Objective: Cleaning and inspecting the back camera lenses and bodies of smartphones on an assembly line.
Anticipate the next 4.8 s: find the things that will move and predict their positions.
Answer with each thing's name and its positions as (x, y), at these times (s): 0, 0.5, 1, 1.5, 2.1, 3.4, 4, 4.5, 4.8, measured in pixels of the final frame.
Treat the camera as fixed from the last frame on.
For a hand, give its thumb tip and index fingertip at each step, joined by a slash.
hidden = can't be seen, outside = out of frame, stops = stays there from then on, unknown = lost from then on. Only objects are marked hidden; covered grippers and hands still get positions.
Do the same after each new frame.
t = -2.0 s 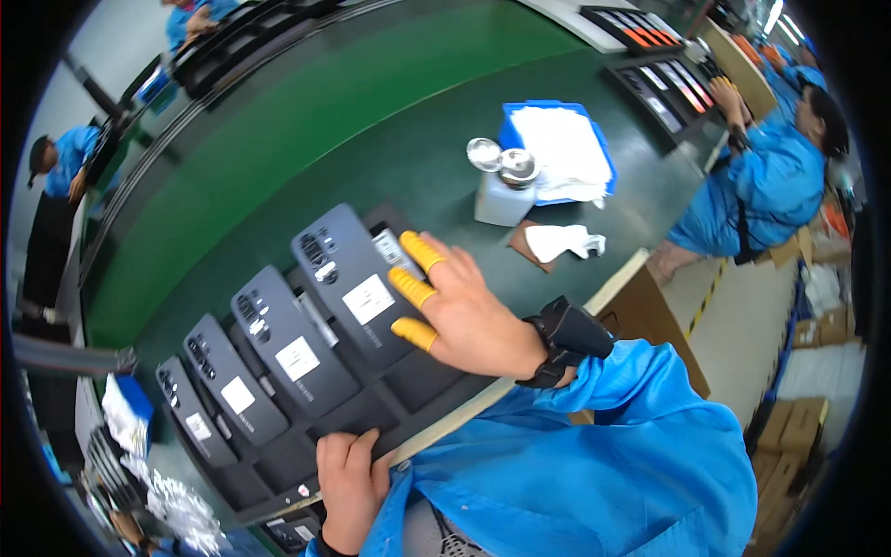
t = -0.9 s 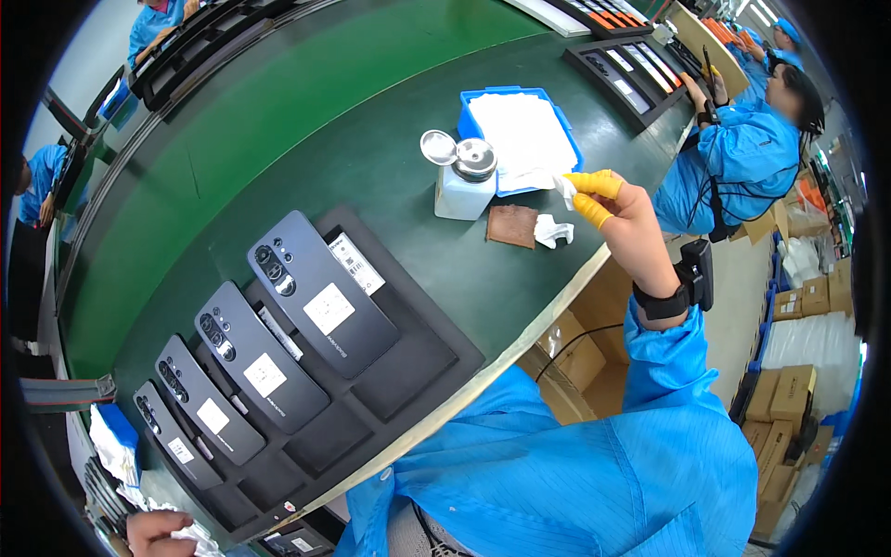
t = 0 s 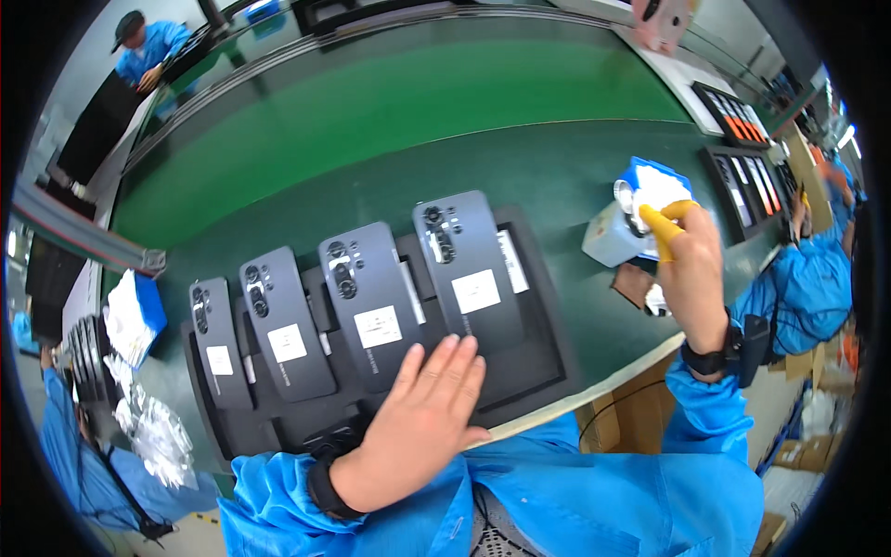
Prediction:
white cleaning wipe: (642, 209) (475, 235) (435, 258) (432, 221) (415, 229) (454, 189) (437, 225) (430, 205) (450, 225)
right hand: (658, 243)/(649, 214) (516, 262)/(495, 238) (469, 291)/(457, 269) (461, 244)/(456, 230) (448, 246)/(441, 238) (475, 223)/(477, 218) (472, 261)/(463, 245) (462, 235)/(455, 219) (470, 276)/(465, 257)

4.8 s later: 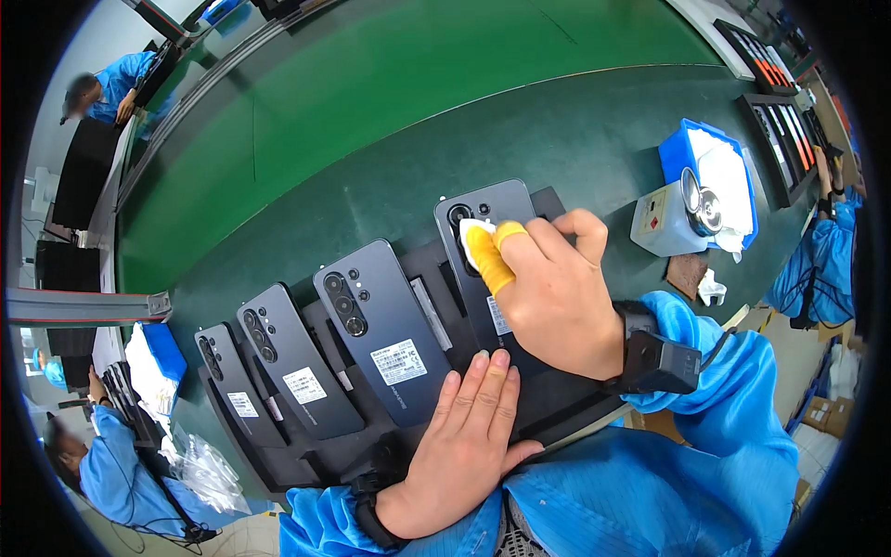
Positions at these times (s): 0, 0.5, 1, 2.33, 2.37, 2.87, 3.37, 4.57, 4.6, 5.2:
white cleaning wipe: (471, 233) (694, 185) (683, 203) (478, 170) (465, 176) (514, 209) (466, 204) (713, 201) (710, 199) (354, 275)
right hand: (502, 285)/(494, 262) (730, 238)/(717, 195) (719, 261)/(702, 212) (499, 202)/(496, 180) (496, 204)/(492, 184) (543, 252)/(539, 240) (509, 236)/(508, 227) (737, 236)/(721, 205) (746, 241)/(726, 202) (394, 298)/(382, 286)

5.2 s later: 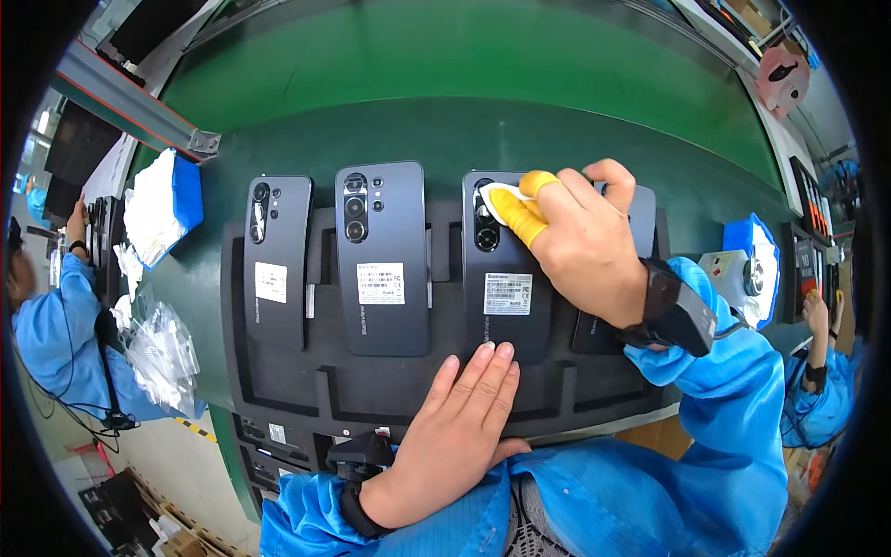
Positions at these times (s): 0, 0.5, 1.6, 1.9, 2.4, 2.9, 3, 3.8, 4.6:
white cleaning wipe: (491, 196) (489, 190) (500, 155) (463, 203) (472, 196) (493, 183) (495, 207) (500, 258) (497, 247)
right hand: (520, 235)/(515, 219) (517, 214)/(515, 205) (529, 181)/(529, 173) (498, 224)/(503, 220) (503, 220)/(505, 213) (519, 234)/(524, 230) (518, 265)/(524, 260) (542, 280)/(517, 262) (526, 275)/(515, 252)

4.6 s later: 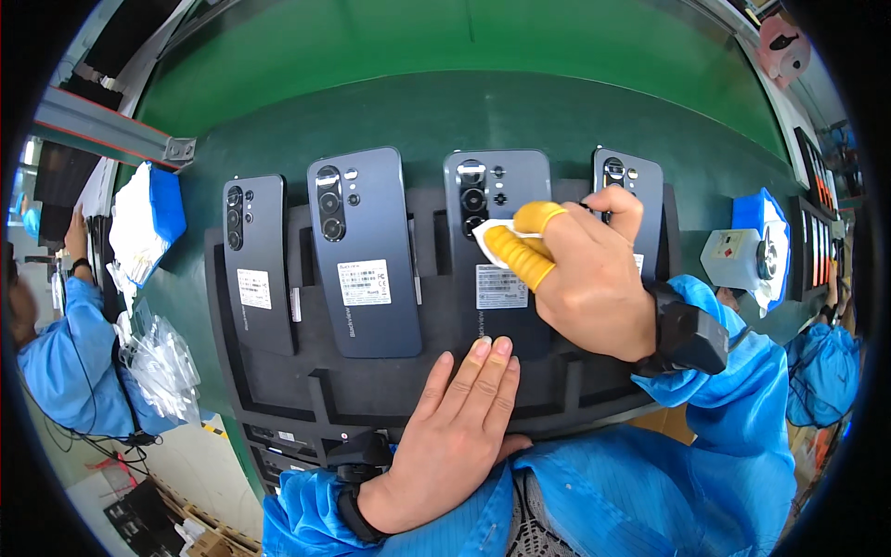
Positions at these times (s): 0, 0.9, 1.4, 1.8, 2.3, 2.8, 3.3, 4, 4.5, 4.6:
white cleaning wipe: (487, 237) (491, 133) (485, 241) (790, 211) (776, 241) (538, 214) (345, 186) (356, 226) (363, 221) (359, 181)
black foam phone tray: (436, 309) (436, 309) (436, 309) (464, 301) (461, 291) (453, 313) stops
left hand: (521, 445)/(513, 366) (521, 444)/(512, 364) (521, 443)/(509, 365) (422, 454)/(404, 418) (456, 435)/(436, 418) (450, 414)/(398, 346) (453, 402)/(419, 344) (451, 404)/(423, 345) unknown
right hand: (521, 265)/(508, 241) (525, 160)/(523, 153) (533, 276)/(523, 266) (801, 264)/(798, 225) (786, 280)/(783, 244) (594, 229)/(552, 212) (379, 202)/(374, 191) (403, 233)/(381, 224) (403, 230)/(397, 221) (401, 189)/(399, 181)

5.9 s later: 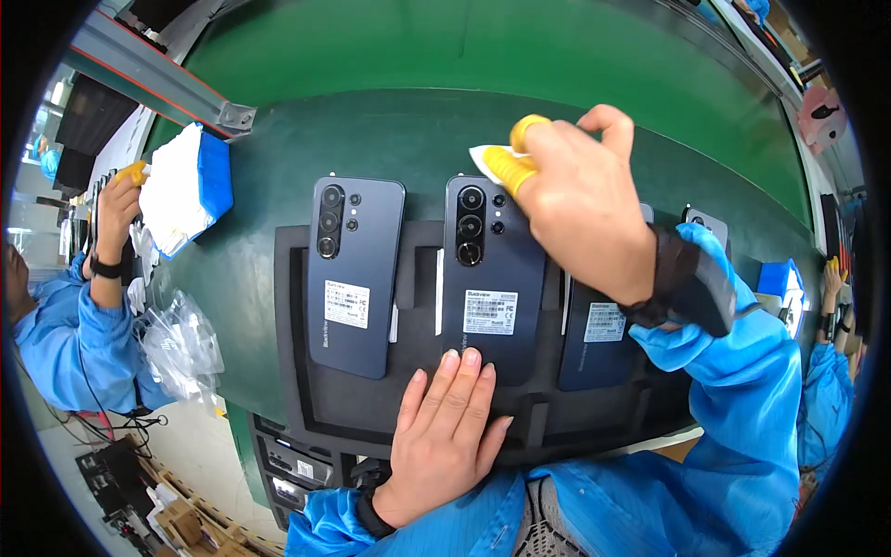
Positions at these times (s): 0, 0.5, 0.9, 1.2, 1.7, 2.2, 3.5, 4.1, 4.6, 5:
white cleaning wipe: (483, 159) (472, 252) (463, 169) (454, 187) (412, 175) (334, 184) (329, 169) (343, 207) (337, 211) (345, 195)
right hand: (512, 182)/(521, 182) (513, 303)/(503, 277) (491, 198)/(500, 193) (487, 212)/(494, 209) (455, 183)/(441, 170) (368, 200)/(364, 192) (358, 178)/(363, 172) (399, 208)/(357, 205) (367, 217)/(364, 212) (378, 217)/(358, 204)

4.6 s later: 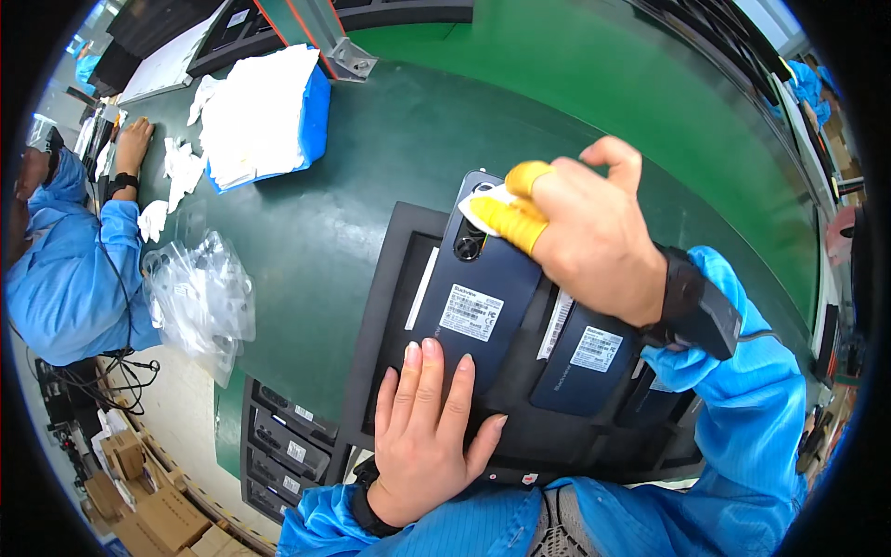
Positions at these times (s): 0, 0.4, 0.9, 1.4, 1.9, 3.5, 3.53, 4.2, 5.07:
white cleaning wipe: (475, 207) (488, 193) (458, 190) (488, 225) (454, 240) (478, 179) (467, 193) (493, 204) (475, 279)
right hand: (509, 225)/(504, 218) (517, 228)/(500, 207) (479, 208)/(490, 201) (527, 264)/(500, 237) (485, 255)/(494, 252) (504, 213)/(499, 194) (498, 223)/(492, 205) (520, 263)/(516, 252) (508, 312)/(508, 298)

